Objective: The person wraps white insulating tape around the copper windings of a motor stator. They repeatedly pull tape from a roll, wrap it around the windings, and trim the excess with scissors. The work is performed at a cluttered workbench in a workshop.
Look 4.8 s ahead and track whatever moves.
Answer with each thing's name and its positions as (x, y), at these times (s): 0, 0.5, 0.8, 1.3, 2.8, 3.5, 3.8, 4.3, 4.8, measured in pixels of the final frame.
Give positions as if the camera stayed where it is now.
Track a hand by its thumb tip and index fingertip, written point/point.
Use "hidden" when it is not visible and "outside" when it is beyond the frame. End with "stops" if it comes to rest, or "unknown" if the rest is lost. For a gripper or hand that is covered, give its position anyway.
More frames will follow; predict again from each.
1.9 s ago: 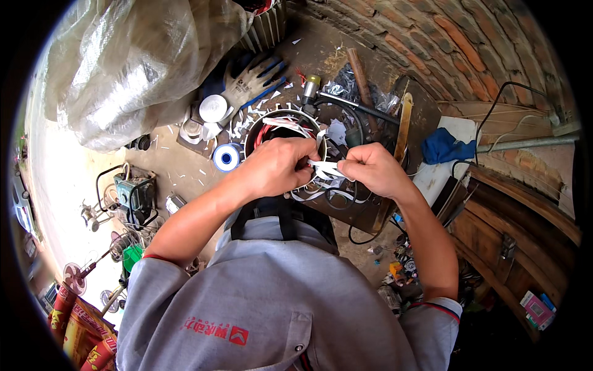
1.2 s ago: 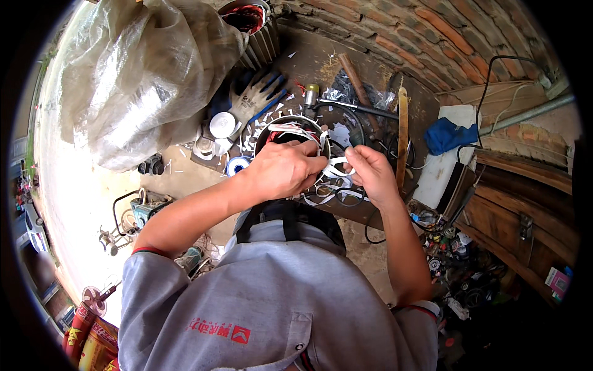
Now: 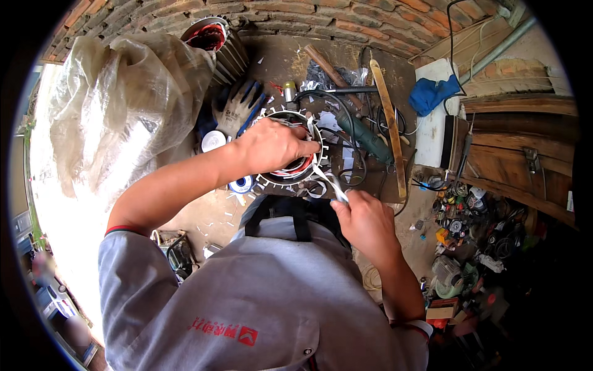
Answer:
white insulating tape strip: (331, 182) (342, 174) (310, 184) (306, 184) (315, 178) (314, 188) (312, 186) (328, 136) (365, 169)
left hand: (294, 148)/(308, 147) (296, 149)/(310, 147) (297, 150)/(311, 145) (296, 150)/(314, 146) (304, 165)/(309, 162) (306, 168)/(308, 158) (302, 162)/(307, 157) (297, 172)/(304, 167) (335, 202)/(344, 188)
right hand: (336, 201)/(348, 202) (370, 187)/(352, 201) (313, 196)/(315, 197) (309, 200)/(310, 200) (307, 202)/(309, 200) (287, 216)/(293, 209) (313, 202)/(319, 206) (348, 123)/(350, 129) (398, 168)/(391, 151)

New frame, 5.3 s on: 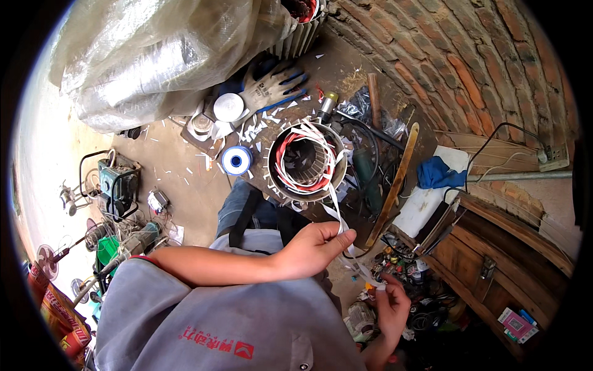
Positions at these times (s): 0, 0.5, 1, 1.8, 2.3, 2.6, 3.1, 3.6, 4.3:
white insulating tape strip: (345, 232) (397, 221) (292, 225) (415, 262) (400, 165) (396, 214) (370, 204) (355, 188) (351, 170)
left hand: (356, 237)/(343, 252) (347, 311)/(336, 299) (281, 318)/(284, 304) (189, 261)/(189, 264) (215, 252)/(217, 252) (230, 277)/(229, 273) (331, 271)/(322, 260) (315, 254)/(314, 245) (280, 235)/(276, 218)
right hand: (383, 292)/(385, 286) (460, 244)/(436, 255) (442, 245)/(429, 225) (544, 220)/(527, 229) (557, 102)/(548, 117) (523, 128)/(519, 139) (330, 278)/(332, 246) (337, 251)/(335, 243) (364, 177)/(363, 185)

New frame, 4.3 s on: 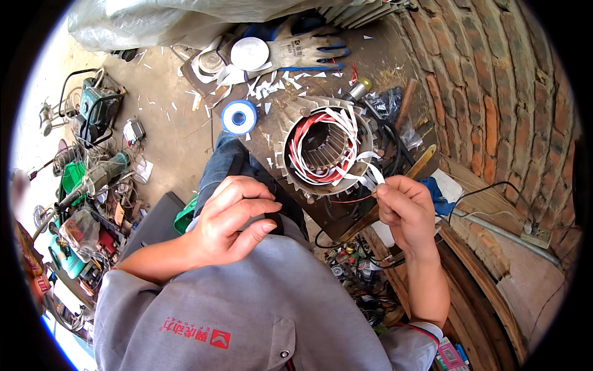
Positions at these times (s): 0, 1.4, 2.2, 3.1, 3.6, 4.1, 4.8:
white insulating tape strip: (369, 173) (350, 183) (417, 218) (343, 262) (331, 242) (359, 210) (362, 209)
left hand: (276, 227)/(275, 206) (316, 149)/(315, 143) (365, 202)/(384, 163) (315, 137)/(311, 132) (319, 150)/(309, 139) (315, 159)/(311, 152) (312, 153)/(312, 146)
right hand: (380, 187)/(375, 193) (350, 192)/(350, 190) (429, 237)/(433, 237) (362, 363)/(362, 360) (343, 333)/(340, 330) (353, 284)/(350, 282) (331, 236)/(330, 233)

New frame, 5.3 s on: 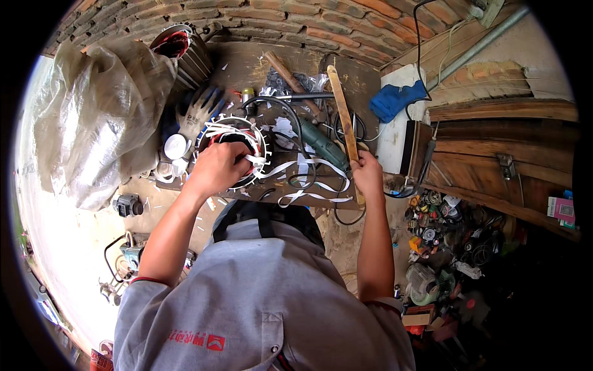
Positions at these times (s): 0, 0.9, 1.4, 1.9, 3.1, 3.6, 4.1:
white insulating tape strip: (304, 180) (293, 179) (287, 180) (285, 184) (274, 190) (293, 185) (294, 179)
flat pointed bamboo stick: (348, 133) (432, 147) (428, 124) (373, 109) (370, 141) (370, 99) (381, 97)
left hand: (244, 163)/(244, 158) (241, 182)/(247, 172) (243, 184)/(247, 177) (247, 188)/(252, 179) (248, 180)/(251, 169) (249, 165)/(244, 167) (241, 153)/(240, 154)
right hand: (354, 160)/(357, 156) (433, 129)/(430, 138) (379, 109)/(376, 107) (285, 135)/(298, 136) (263, 159)/(278, 163) (259, 153)/(272, 157) (302, 109)/(320, 121)

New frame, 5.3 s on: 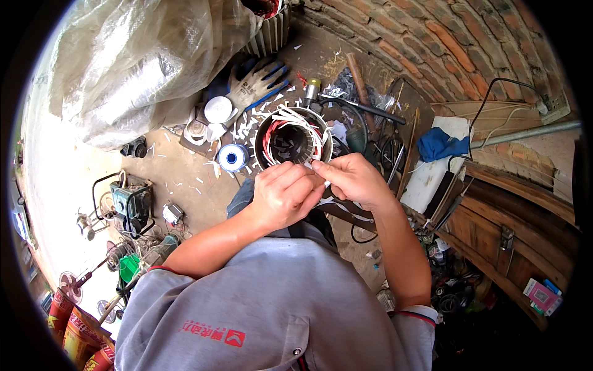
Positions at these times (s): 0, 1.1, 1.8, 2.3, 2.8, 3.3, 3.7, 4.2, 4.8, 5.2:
white insulating tape strip: (317, 173) (317, 175) (317, 175) (322, 176) (326, 183) (289, 194) (312, 198) (292, 190) (295, 193) (306, 205)
left hand: (319, 185)/(316, 183) (303, 169)/(315, 163) (304, 168)/(313, 165) (309, 165)/(313, 162) (309, 165)/(312, 160) (310, 164)/(315, 160) (310, 162)/(316, 158) (311, 155)/(303, 149) (311, 155)/(300, 149) (305, 191)/(310, 210)
right hand: (315, 166)/(326, 187) (324, 171)/(325, 181) (331, 176)/(335, 184) (336, 178)/(340, 185) (323, 187)/(336, 174) (269, 246)/(277, 254) (301, 218)/(312, 215) (275, 196)/(283, 207) (287, 204)/(292, 212) (286, 231)/(295, 224)

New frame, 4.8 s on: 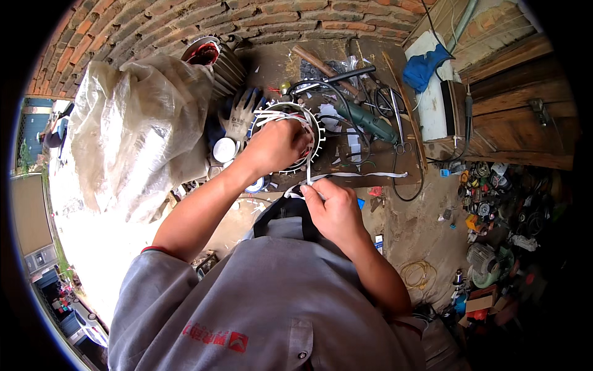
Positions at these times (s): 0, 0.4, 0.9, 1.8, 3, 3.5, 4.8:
white insulating tape strip: (309, 178) (321, 180) (330, 172) (419, 179) (323, 136) (332, 138) (328, 128)
left hand: (306, 139)/(297, 141) (315, 170)/(329, 185) (364, 215)/(354, 218) (255, 275)/(259, 272) (301, 206)/(301, 194) (298, 214)/(295, 203) (251, 118)/(248, 116)
right hand: (305, 188)/(314, 194) (312, 210)/(319, 202) (358, 169)/(363, 170) (534, 45)/(524, 36) (341, 163)/(342, 163) (337, 143)/(340, 143) (342, 141)/(340, 118)

